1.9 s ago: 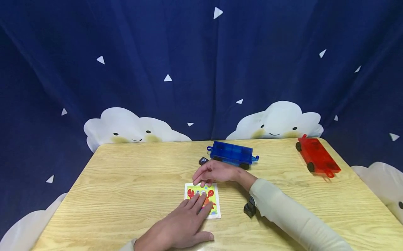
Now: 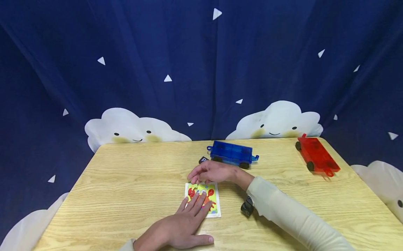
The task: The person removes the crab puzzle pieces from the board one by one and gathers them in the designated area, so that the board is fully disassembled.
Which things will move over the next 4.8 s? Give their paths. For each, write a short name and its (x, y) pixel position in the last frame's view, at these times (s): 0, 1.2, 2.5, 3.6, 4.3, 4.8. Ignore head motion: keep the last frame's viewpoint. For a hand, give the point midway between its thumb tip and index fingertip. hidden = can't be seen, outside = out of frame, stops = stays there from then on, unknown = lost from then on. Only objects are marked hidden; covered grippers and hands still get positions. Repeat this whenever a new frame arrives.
yellow puzzle piece with red crab claw: (193, 190) (196, 184) (232, 187) (232, 189) stops
right hand: (195, 179) (197, 177) (233, 181) (234, 181) (221, 179) (205, 180)

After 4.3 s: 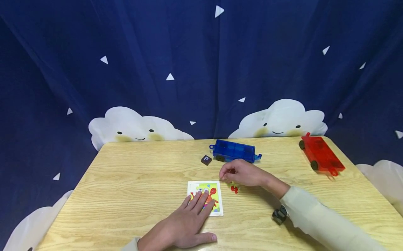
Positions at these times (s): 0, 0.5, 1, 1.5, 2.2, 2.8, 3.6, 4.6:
right hand: (224, 178) (208, 179) (207, 180) (207, 181) (207, 180) (205, 183) (205, 182) (206, 188)

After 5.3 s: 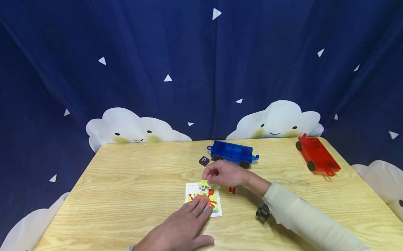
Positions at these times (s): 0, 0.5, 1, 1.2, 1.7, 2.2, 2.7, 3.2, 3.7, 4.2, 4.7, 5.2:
yellow puzzle piece with crab eyes: (205, 185) (226, 180) (249, 182) (253, 184) stops
right hand: (208, 181) (229, 175) (251, 177) (254, 180) (253, 181) (255, 181) (255, 181) (239, 180) (215, 184) (211, 188) stops

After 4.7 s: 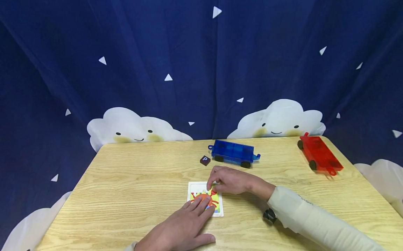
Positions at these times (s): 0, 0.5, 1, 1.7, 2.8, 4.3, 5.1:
puzzle piece with red claw and blue-green edge: (213, 191) (213, 189) (214, 189) (219, 184) (270, 186) (273, 185) (275, 185)
right hand: (212, 190) (212, 191) (211, 182) (217, 177) (267, 179) (269, 179) (263, 177)

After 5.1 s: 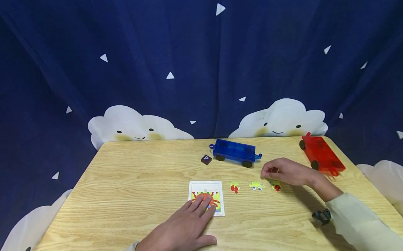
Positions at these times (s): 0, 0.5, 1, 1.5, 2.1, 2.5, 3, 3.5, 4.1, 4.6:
right hand: (265, 177) (231, 177) (204, 183) (199, 187) (200, 189) (200, 188) (198, 189) stops

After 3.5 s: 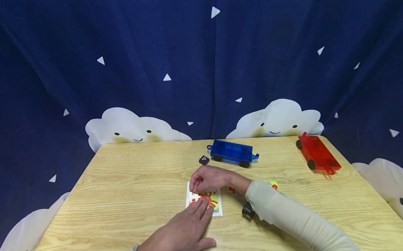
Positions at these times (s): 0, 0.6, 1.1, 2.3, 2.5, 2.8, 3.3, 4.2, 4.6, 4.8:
yellow-orange puzzle piece with crab legs: (195, 197) (194, 197) (194, 198) (194, 197) (197, 193) (206, 188) (228, 196) (239, 209) stops
right hand: (195, 191) (195, 191) (196, 192) (193, 192) (194, 187) (204, 182) (225, 191) (236, 205) stops

